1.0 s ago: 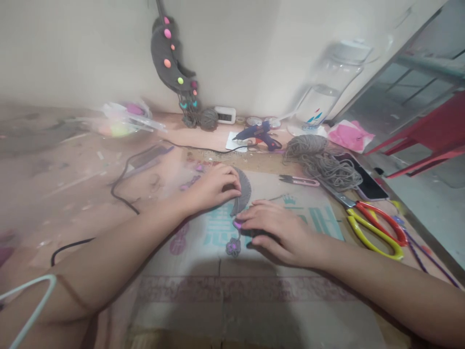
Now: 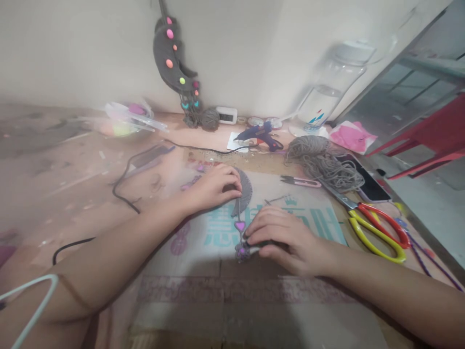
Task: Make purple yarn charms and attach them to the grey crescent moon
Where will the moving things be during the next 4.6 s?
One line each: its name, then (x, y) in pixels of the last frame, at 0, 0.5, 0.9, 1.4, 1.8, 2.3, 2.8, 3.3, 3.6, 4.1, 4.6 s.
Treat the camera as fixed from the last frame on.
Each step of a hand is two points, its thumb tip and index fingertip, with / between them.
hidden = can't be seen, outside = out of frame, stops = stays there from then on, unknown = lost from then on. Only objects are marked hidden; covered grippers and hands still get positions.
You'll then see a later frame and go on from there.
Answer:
blue hot glue gun: (259, 134) (259, 134) (259, 134) (259, 134) (259, 134) (259, 134) (260, 133) (265, 125) (295, 104) (282, 170) (274, 183)
left hand: (242, 194)/(239, 194) (241, 193)/(239, 194) (241, 194)/(240, 194) (241, 195)/(239, 194) (242, 198)/(240, 194) (241, 191)/(241, 195) (241, 196)/(240, 195) (235, 200)/(241, 198) (238, 200)/(240, 201) (235, 200)/(234, 203) (234, 201)/(233, 203)
right hand: (258, 260)/(247, 250) (247, 247)/(238, 215) (247, 247)/(239, 215) (251, 269)/(237, 239) (251, 272)/(237, 245) (276, 212)/(266, 202) (266, 144)/(265, 138) (263, 141)/(266, 137) (276, 122)/(276, 133) (279, 182)/(283, 189) (268, 192)/(282, 200)

